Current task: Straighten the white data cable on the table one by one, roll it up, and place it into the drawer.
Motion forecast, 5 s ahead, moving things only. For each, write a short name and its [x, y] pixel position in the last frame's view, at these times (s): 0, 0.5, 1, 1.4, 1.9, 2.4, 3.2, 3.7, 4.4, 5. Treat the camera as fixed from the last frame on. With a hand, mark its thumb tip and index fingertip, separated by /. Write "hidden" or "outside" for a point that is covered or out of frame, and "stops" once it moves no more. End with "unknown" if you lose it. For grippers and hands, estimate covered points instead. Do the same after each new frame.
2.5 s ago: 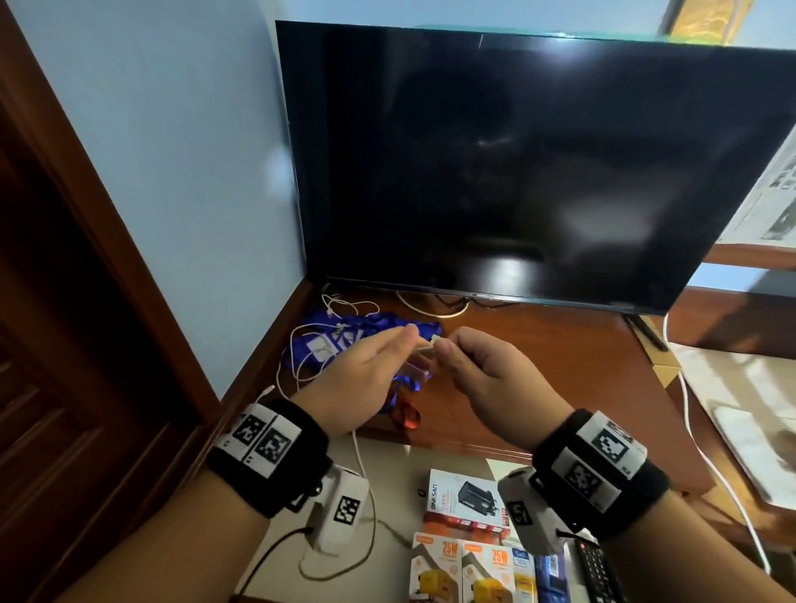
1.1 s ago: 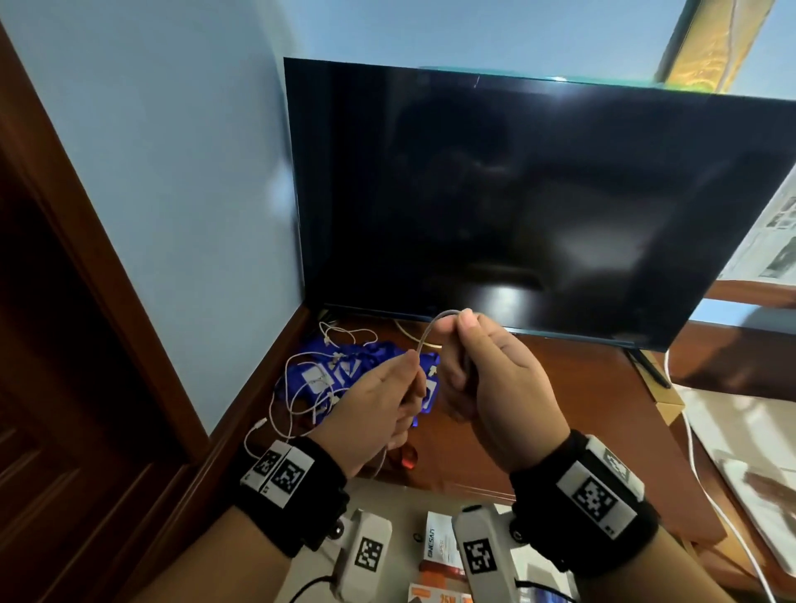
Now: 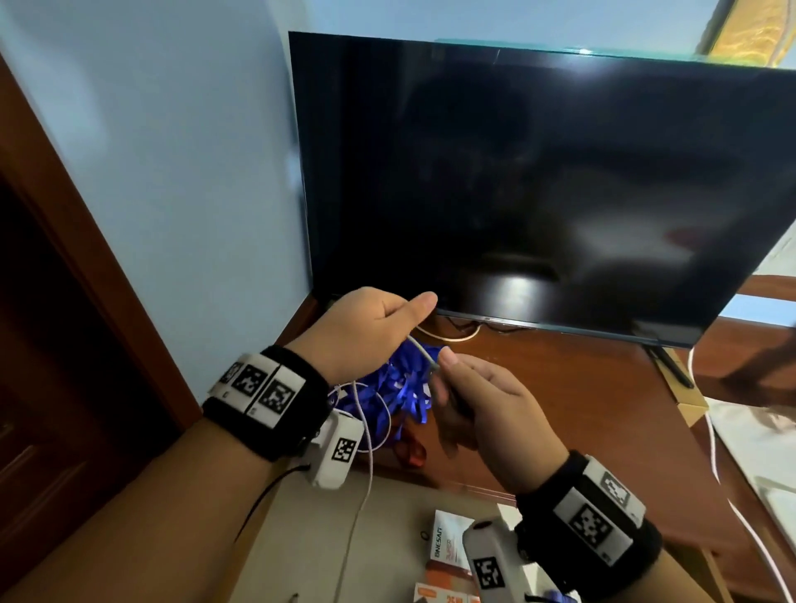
white data cable: [420, 352] [491, 320] [446, 337] [441, 318] [495, 307] [443, 354] [510, 289] [456, 365] [458, 329] [472, 315]
left hand: [432, 293]/[386, 337] [449, 364]/[421, 418] [445, 280]/[403, 341] [432, 274]/[392, 316] [443, 358]/[399, 403] [442, 274]/[381, 326] [449, 373]/[416, 424] [445, 298]/[392, 349] [410, 321]/[395, 375] [446, 364]/[455, 384]
right hand: [443, 348]/[443, 403] [547, 242]/[524, 266] [457, 333]/[450, 373] [469, 294]/[468, 348] [527, 237]/[500, 271] [458, 333]/[442, 387] [552, 235]/[529, 256] [455, 336]/[444, 375] [475, 298]/[458, 334] [491, 283]/[463, 296]

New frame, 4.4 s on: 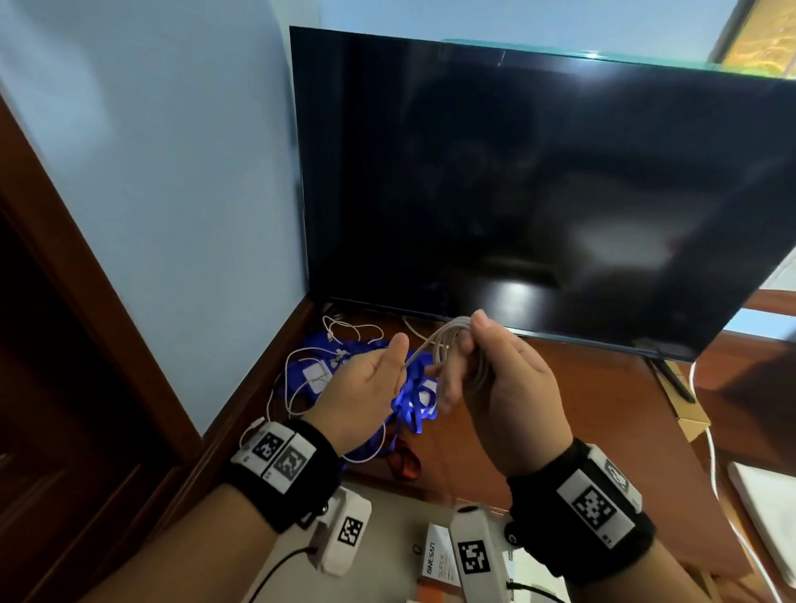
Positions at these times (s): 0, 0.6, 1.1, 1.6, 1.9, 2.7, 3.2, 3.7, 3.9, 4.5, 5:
white data cable: [458, 347] [473, 332] [462, 354] [457, 343] [462, 339] [441, 352] [442, 368] [443, 374] [443, 372] [430, 386] [426, 384]
left hand: [408, 335]/[390, 391] [444, 383]/[453, 403] [440, 404]/[440, 409] [425, 392]/[415, 373] [429, 373]/[419, 349] [415, 357]/[412, 352] [420, 361]/[418, 363] [397, 368]/[394, 357] [389, 365]/[389, 346] [416, 388]/[422, 375] [413, 370]/[414, 337]
right hand: [478, 316]/[458, 354] [494, 299]/[464, 312] [478, 318]/[450, 334] [480, 310]/[453, 324] [487, 310]/[460, 314] [481, 331]/[452, 381] [469, 358]/[483, 334] [460, 373]/[454, 369] [459, 369]/[453, 365] [444, 374]/[437, 374] [447, 378]/[438, 366]

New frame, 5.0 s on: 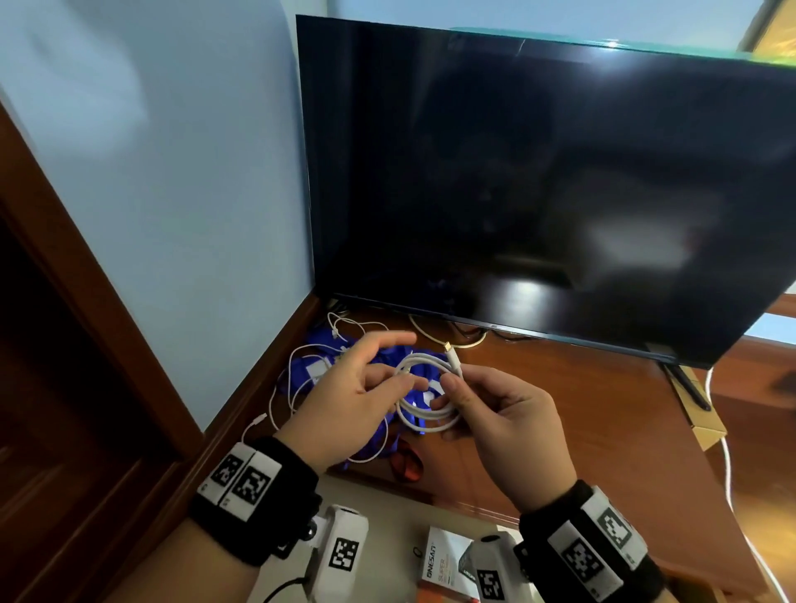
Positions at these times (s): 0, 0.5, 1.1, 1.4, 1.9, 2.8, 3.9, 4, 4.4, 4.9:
white data cable: [425, 392] [395, 422] [277, 549] [263, 586] outside outside [228, 595] [228, 595] hidden hidden
white data cable: [289, 379] [289, 379] [289, 379] [289, 379] [289, 379] [289, 379] [299, 380] [296, 373] [325, 307] [356, 173]
left hand: [414, 374]/[416, 340] [349, 388]/[356, 375] [265, 519]/[267, 503] [230, 570]/[247, 539] [182, 563]/[209, 542] [201, 561]/[219, 545] [285, 413]/[288, 413] [288, 393]/[288, 395] [299, 275]/[301, 278] [288, 158]/[293, 165]
right hand: [449, 384]/[439, 371] [422, 414]/[412, 413] [305, 533]/[307, 546] [284, 575]/[287, 589] [289, 601]/outside outside/[264, 601] [357, 459]/[358, 444] [358, 454]/[357, 439] [339, 354]/[359, 310] [396, 207]/[395, 234]

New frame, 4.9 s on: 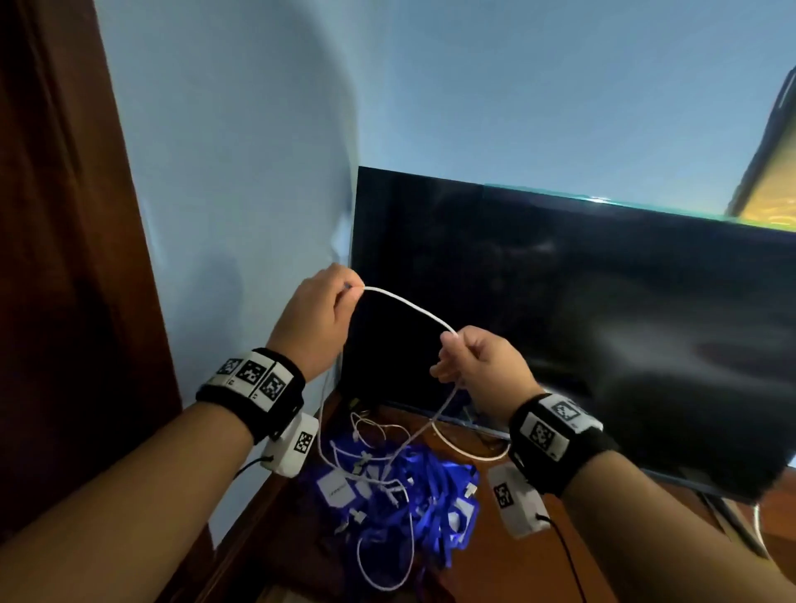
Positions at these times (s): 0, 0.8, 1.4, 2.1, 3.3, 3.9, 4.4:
white data cable: [412, 305] [500, 378] [505, 441] [449, 431] [480, 435] [536, 451] [490, 438]
left hand: [354, 289]/[358, 295] [378, 336]/[374, 343] [498, 457]/[511, 487] [422, 399]/[429, 422] [474, 401]/[464, 441] [514, 496]/[497, 546] [474, 386]/[451, 428]
right hand: [445, 335]/[443, 359] [671, 409]/[678, 434] [546, 445]/[561, 483] [495, 505]/[495, 560] [525, 436]/[518, 497] [579, 394]/[556, 413] [535, 432]/[500, 482]

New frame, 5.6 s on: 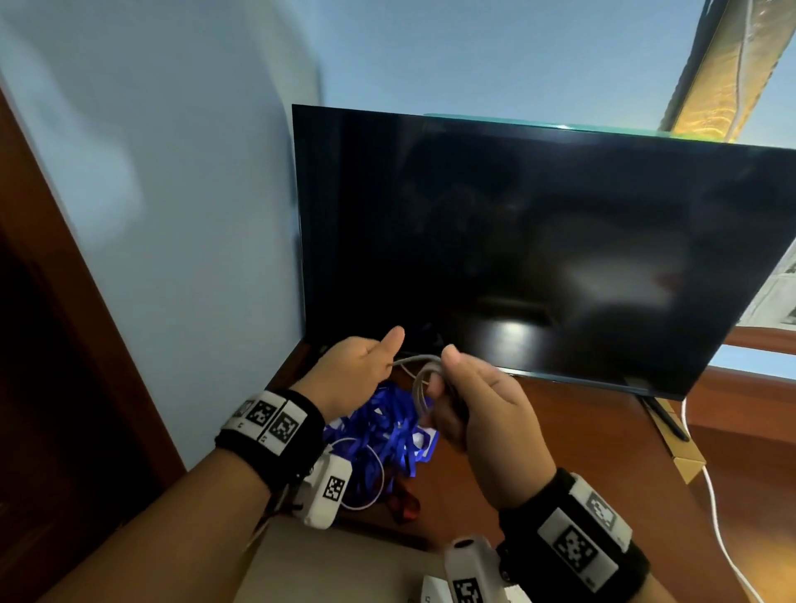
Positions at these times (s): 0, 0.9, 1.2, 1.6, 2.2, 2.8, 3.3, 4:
white data cable: [429, 373] [510, 324] [449, 422] [432, 421] [462, 381] [420, 459] [453, 401] [448, 376]
left hand: [405, 329]/[376, 376] [448, 458]/[435, 493] [428, 402]/[394, 438] [390, 404]/[374, 443] [437, 475]/[426, 491] [380, 407]/[383, 417] [388, 419]/[392, 422] [436, 403]/[447, 392]
right hand: [450, 347]/[429, 393] [501, 316]/[494, 301] [454, 386]/[447, 431] [454, 394]/[435, 433] [464, 363]/[442, 364] [426, 398]/[417, 440] [444, 393]/[435, 404] [469, 350]/[437, 374]

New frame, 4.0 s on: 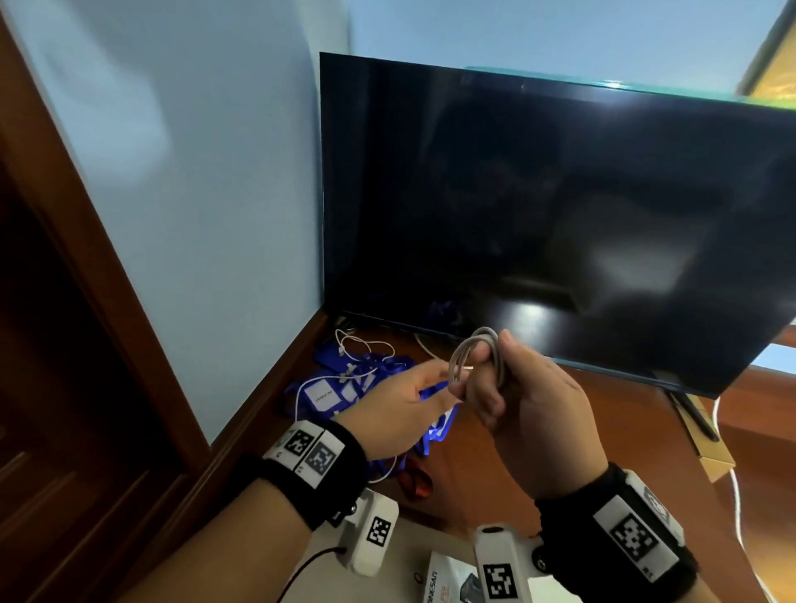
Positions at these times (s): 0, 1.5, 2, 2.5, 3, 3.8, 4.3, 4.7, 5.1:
white data cable: [478, 361] [491, 376] [533, 351] [469, 425] [478, 447] [456, 445] [443, 452] [435, 451] [434, 451]
left hand: [461, 387]/[474, 376] [443, 346]/[412, 397] [467, 429]/[479, 459] [455, 431]/[449, 443] [452, 420]/[453, 417] [440, 402]/[441, 398] [416, 396]/[415, 393] [414, 403]/[413, 407] [416, 403]/[416, 409]
right hand: [507, 334]/[468, 358] [517, 345]/[501, 387] [541, 335]/[508, 340] [473, 397]/[466, 429] [481, 390]/[462, 458] [467, 426]/[454, 441] [458, 420]/[442, 454] [449, 413]/[439, 453] [436, 440]/[448, 467]

